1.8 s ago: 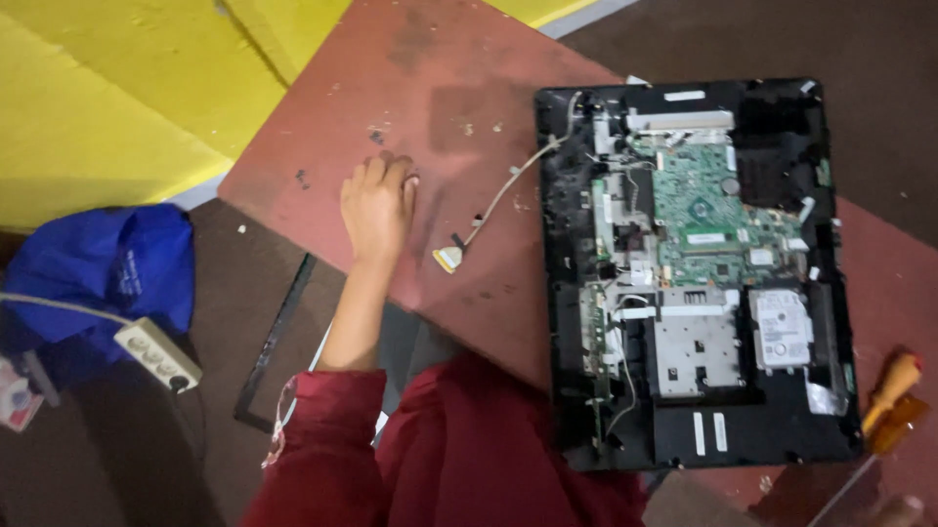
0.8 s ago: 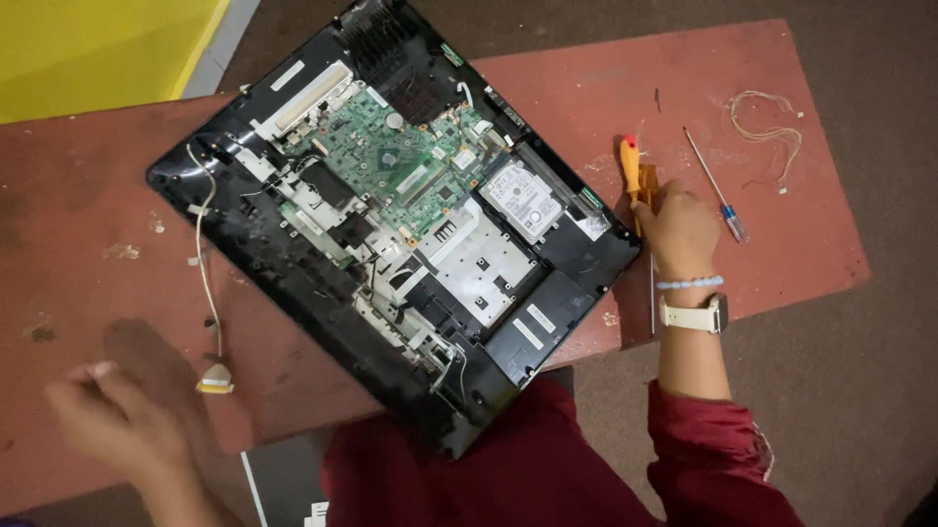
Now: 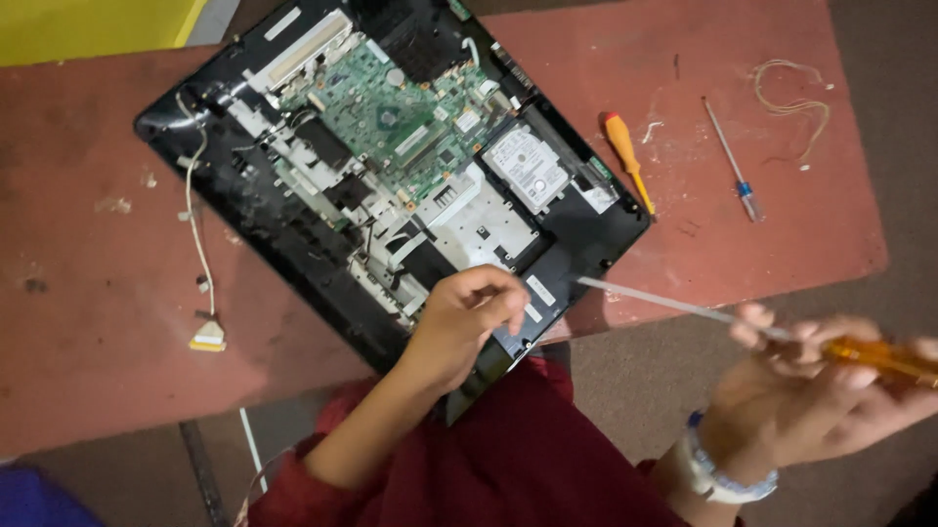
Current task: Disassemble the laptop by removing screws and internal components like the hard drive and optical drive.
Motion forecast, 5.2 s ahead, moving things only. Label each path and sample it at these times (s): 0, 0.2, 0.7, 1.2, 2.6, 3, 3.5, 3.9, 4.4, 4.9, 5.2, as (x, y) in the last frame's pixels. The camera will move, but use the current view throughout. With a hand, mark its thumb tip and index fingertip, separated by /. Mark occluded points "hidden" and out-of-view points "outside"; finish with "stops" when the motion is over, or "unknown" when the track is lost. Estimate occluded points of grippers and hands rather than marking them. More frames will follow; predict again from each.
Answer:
long screwdriver with translucent amber handle: (813, 346) (756, 356) (749, 349) (738, 347) (794, 293) (792, 309) (782, 297) (664, 187) (610, 162) (612, 168) (613, 170)
left hand: (522, 296)/(523, 304) (514, 288)/(522, 299) (506, 291)/(511, 300) (504, 285)/(508, 295) (569, 235)/(573, 240) (568, 237)/(576, 242) (541, 203)/(558, 181) (578, 226)/(574, 226) (566, 217)/(564, 223) stops
right hand: (860, 360)/(919, 337) (801, 379)/(857, 355) (789, 371)/(848, 347) (773, 365)/(826, 344) (839, 305)/(930, 294) (835, 329)/(935, 321) (811, 301)/(936, 306) (662, 189)/(710, 167) (572, 191)/(583, 184) (582, 192)/(584, 188) (578, 194)/(590, 196)

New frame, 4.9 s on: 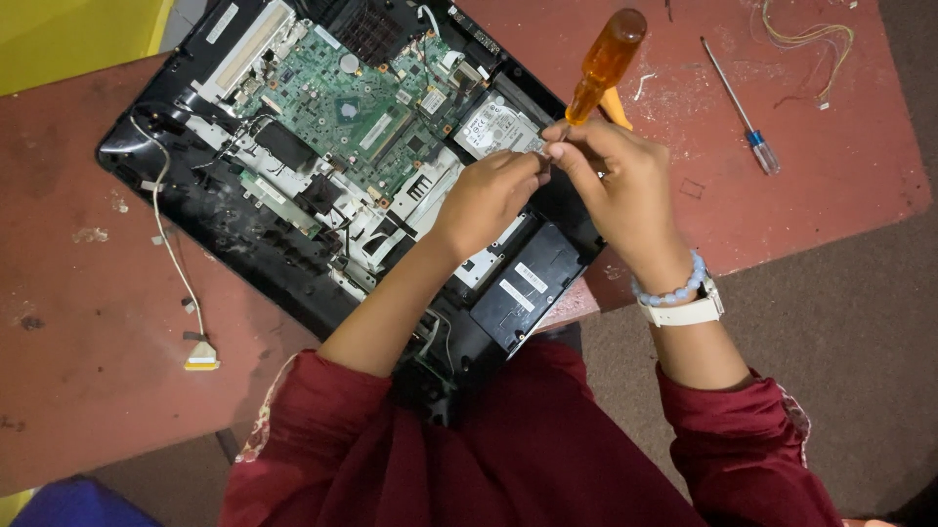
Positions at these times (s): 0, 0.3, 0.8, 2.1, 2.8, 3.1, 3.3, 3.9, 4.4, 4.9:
open black laptop chassis: (361, 179) (361, 179) (361, 179) (361, 179) (347, 175) (248, 268) stops
long screwdriver with translucent amber handle: (579, 111) (580, 114) (594, 129) (594, 149) hidden hidden hidden (649, 167) (581, 387) (560, 417)
left hand: (540, 173)/(536, 186) (541, 176)/(538, 186) (548, 183)/(543, 180) (547, 184)/(540, 172) (470, 350)/(478, 333) (235, 505)/(165, 498) (98, 498)/(88, 491) (71, 468)/(72, 458) (346, 348)/(366, 341) (361, 338)/(391, 337)
right hand: (543, 142)/(545, 137) (539, 145)/(554, 146) (549, 148)/(567, 149) (546, 161)/(567, 160) unknown

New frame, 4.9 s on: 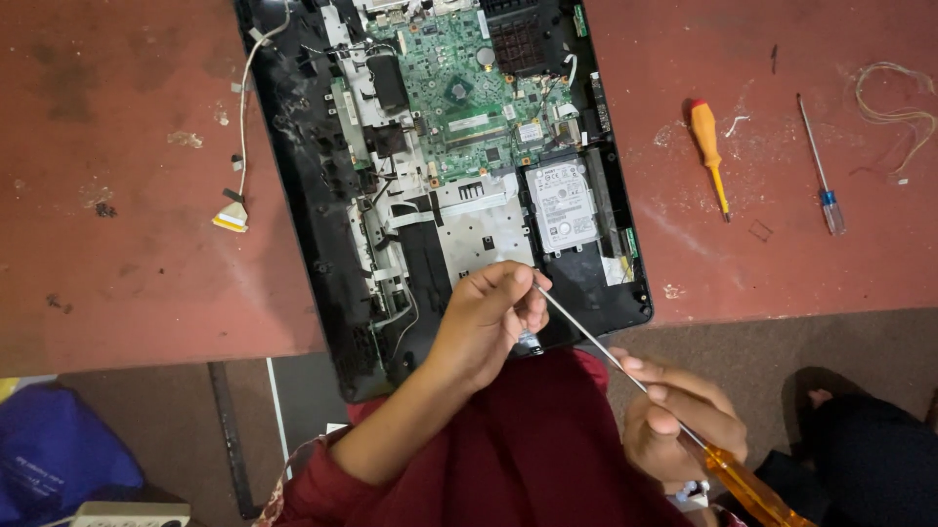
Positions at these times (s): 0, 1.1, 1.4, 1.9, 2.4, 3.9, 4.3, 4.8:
long screwdriver with translucent amber handle: (695, 439) (763, 449) (757, 415) (719, 255) (679, 203) stops
left hand: (528, 272)/(547, 288) (557, 324)/(565, 325) (571, 308)/(585, 302) (588, 230)/(591, 230) (581, 234)/(591, 237) stops
right hand: (657, 422)/(661, 394) (724, 442)/(719, 410) (683, 378)/(682, 371) (654, 238)/(667, 242) (619, 207)/(632, 213) stops

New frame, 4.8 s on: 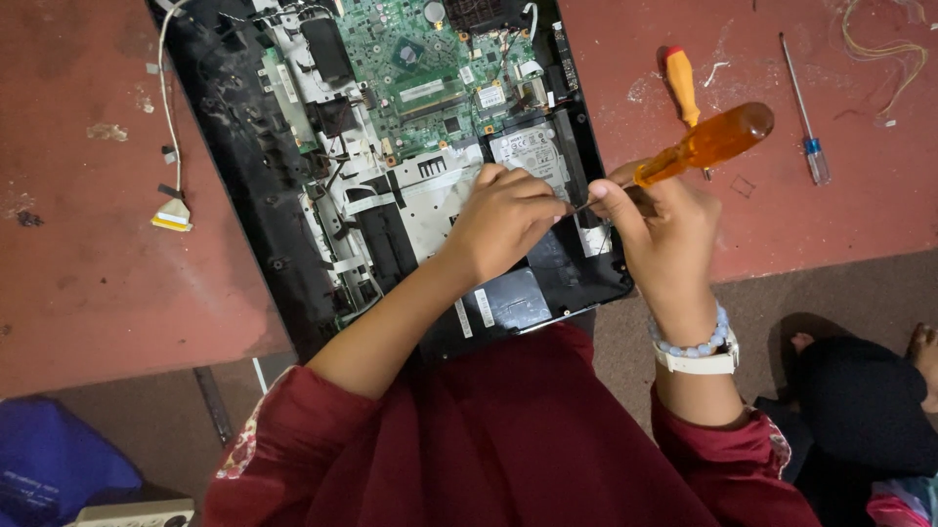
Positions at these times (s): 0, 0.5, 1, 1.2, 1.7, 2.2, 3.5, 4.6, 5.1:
long screwdriver with translucent amber handle: (651, 171) (652, 178) (652, 178) (651, 178) (647, 198) (644, 198) (629, 240) (723, 232) (741, 233)
left hand: (559, 211)/(566, 216) (561, 211)/(561, 219) (563, 211)/(561, 218) (563, 211)/(559, 219) (571, 221)/(554, 224) (571, 223)/(555, 226) (560, 234)/(567, 231) (539, 241)/(548, 207) (477, 105)/(431, 52)
right hand: (596, 177)/(608, 187) (593, 183)/(605, 193) (594, 184)/(603, 192) (593, 183)/(603, 191) (587, 204)/(588, 193) (573, 202)/(581, 195) (578, 229)/(592, 226) (681, 222)/(687, 229) (737, 259)/(723, 262)

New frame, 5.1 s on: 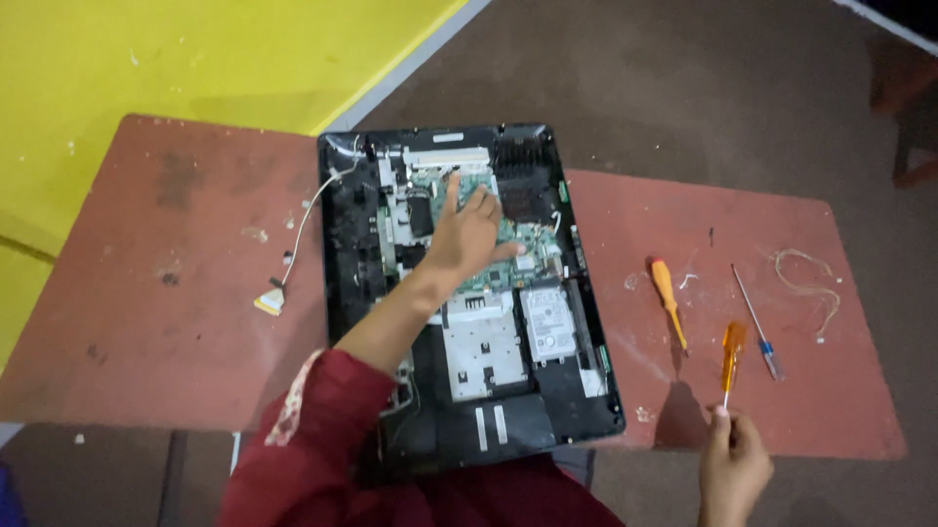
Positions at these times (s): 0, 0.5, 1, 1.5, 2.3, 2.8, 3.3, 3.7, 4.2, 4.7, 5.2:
open black laptop chassis: (463, 293) (463, 293) (521, 294) (539, 347) (508, 312) (506, 298) (507, 304) (538, 301) stops
long screwdriver with translucent amber handle: (727, 386) (732, 379) (803, 391) stops
silver optical drive: hidden hidden (538, 159) (538, 159) (538, 159) (538, 159) (556, 161) (595, 129) (754, 463) (695, 411) (688, 393)
left hand: (521, 246)/(492, 205) (323, 350)/(289, 346) (423, 407)/(406, 398) (378, 260)/(366, 230) (348, 297)/(327, 278) (381, 209)/(364, 188) (570, 173)/(523, 94) (602, 108)/(590, 91) (696, 426)/(682, 362) (580, 509)/(601, 450) (598, 512)/(625, 452)
right hand: (724, 408)/(712, 410) (737, 373)/(748, 384) (657, 489)/(670, 483) (625, 512)/(661, 486) (674, 414)/(690, 392) (674, 405)/(690, 386) (667, 418)/(695, 388) (680, 410)/(696, 383) (795, 511)/(815, 506) (729, 423)/(746, 413) (730, 414)/(736, 401)

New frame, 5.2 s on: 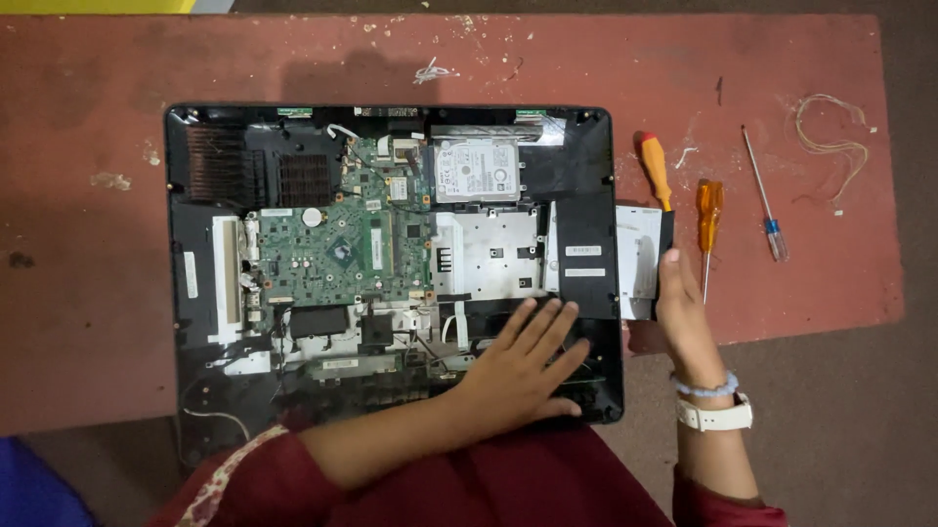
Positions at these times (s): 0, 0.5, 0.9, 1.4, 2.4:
silver optical drive: (616, 261) (588, 262) (529, 266) (519, 260) (519, 260)
left hand: (579, 407)/(582, 342) (511, 332)/(458, 231) (496, 310)/(436, 222) (473, 314)/(445, 269) (368, 192)/(336, 143)
right hand: (665, 253)/(669, 225) (648, 255)/(647, 219) (641, 244)/(623, 236) (605, 256)/(594, 248) (601, 181)/(610, 133)

